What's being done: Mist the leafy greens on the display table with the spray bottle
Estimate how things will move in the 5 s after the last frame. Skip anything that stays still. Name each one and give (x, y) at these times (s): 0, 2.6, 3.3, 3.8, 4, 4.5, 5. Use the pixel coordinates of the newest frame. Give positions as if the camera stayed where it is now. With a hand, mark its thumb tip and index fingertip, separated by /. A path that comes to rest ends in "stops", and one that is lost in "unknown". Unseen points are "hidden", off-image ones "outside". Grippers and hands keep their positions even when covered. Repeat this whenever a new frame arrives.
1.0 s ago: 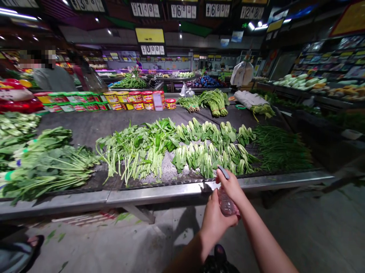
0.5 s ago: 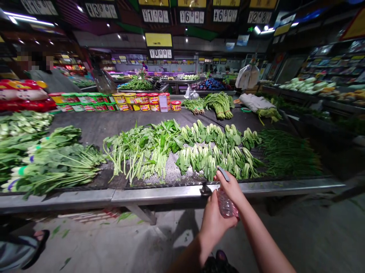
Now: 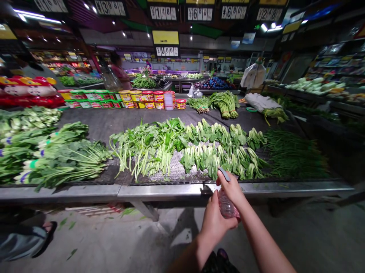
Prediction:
clear spray bottle with gray top: (226, 201) (207, 163) (211, 164) (204, 164) (200, 163) (179, 164) (168, 166)
left hand: (238, 223)/(224, 194) (215, 178)/(209, 162) (218, 178)/(211, 162) unknown
right hand: (218, 172)/(218, 182) (204, 142)/(203, 149) (207, 143)/(206, 149) (198, 144)/(198, 150) (194, 142)/(193, 147) (174, 142)/(175, 148) (162, 144)/(164, 151)

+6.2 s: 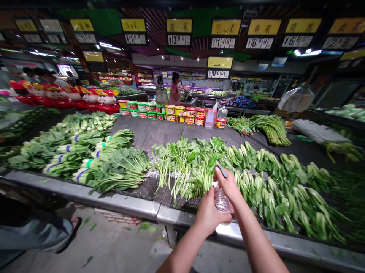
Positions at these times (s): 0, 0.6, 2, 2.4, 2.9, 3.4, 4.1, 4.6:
clear spray bottle with gray top: (221, 196) (214, 197) (182, 204) (182, 192) (186, 187) (182, 191) (156, 194) (142, 198)
left hand: (233, 218)/(221, 193) (226, 217)/(214, 193) (188, 226)/(183, 197) (190, 212)/(184, 190) (194, 204)/(186, 184) unknown
right hand: (216, 168)/(214, 176) (208, 174)/(205, 171) (178, 177)/(179, 177) (178, 168)/(179, 175) (180, 165)/(180, 169) (178, 168)/(178, 172) (156, 168)/(157, 172) (140, 171)/(144, 174)

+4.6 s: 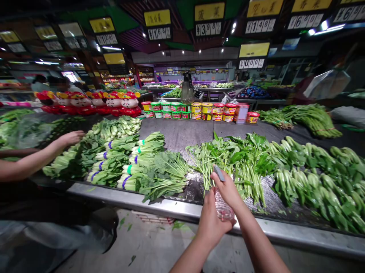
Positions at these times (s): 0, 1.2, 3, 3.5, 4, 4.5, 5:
clear spray bottle with gray top: (223, 202) (216, 227) (225, 253) (234, 255) (243, 250) (245, 223) (246, 213)
left hand: (234, 222)/(215, 188) (233, 256)/(212, 207) unknown
right hand: (213, 173)/(212, 176) (208, 192)/(207, 197) (217, 210)/(217, 217) (226, 210)/(225, 213) (235, 206)/(232, 210) (236, 190)/(234, 191) (238, 181)/(236, 186)

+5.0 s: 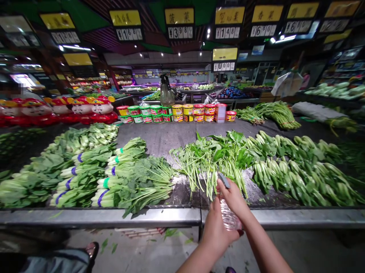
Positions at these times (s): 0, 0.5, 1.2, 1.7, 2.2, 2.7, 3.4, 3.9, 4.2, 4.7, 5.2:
clear spray bottle with gray top: (228, 211) (231, 195) (239, 195) (245, 195) (247, 195) (251, 202) (249, 224) (247, 240) (243, 250) (235, 270) (244, 265)
left hand: (243, 235)/(221, 196) (243, 213)/(224, 181) (253, 215)/(233, 181) (259, 215)/(238, 182) (262, 216)/(240, 183) (268, 225)/(243, 189) (264, 254)/(243, 210) unknown
right hand: (218, 180)/(217, 186) (220, 166)/(219, 172) (229, 167)/(226, 172) (234, 166)/(231, 169) (237, 167)/(233, 168) (240, 172)/(237, 177) (237, 188)/(237, 198) (236, 199)/(234, 205) (232, 206)/(233, 215) (226, 221)/(226, 231) (231, 217)/(230, 217)

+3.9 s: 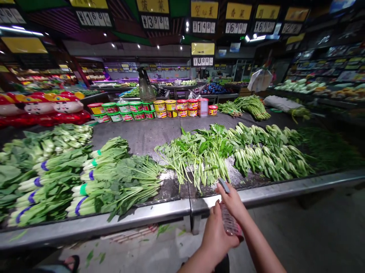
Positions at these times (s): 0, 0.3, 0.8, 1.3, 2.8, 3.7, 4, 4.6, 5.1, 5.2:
clear spray bottle with gray top: (229, 217) (226, 226) (220, 244) (226, 237) (258, 208) (277, 199) (268, 189) (255, 171) (249, 164) (248, 163)
right hand: (218, 184)/(217, 190) (215, 191)/(216, 199) (210, 204)/(211, 213) (214, 200)/(214, 201) (245, 177)/(242, 183) (260, 172)/(256, 177) (254, 164)/(249, 168) (243, 147)/(241, 155) (237, 142)/(234, 148) (236, 141)/(234, 147)

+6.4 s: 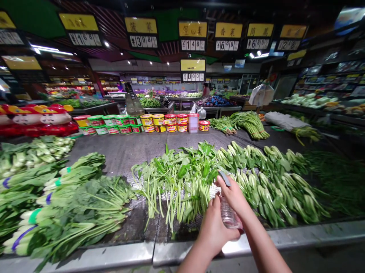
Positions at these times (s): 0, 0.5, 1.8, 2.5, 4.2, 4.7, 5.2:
clear spray bottle with gray top: (229, 209) (247, 209) (263, 212) (271, 213) (272, 214) (270, 226) (283, 226)
left hand: (242, 235)/(226, 200) (264, 231)/(239, 198) (280, 237)/(254, 200) (288, 239)/(261, 200) (284, 239)/(253, 196) (286, 251)/(251, 210) (297, 256)/(263, 207)
right hand: (218, 177)/(217, 181) (233, 177)/(232, 185) (251, 182)/(246, 185) (258, 180)/(254, 185) (266, 183)/(259, 183) (258, 189)/(252, 192) (270, 192)/(265, 187)

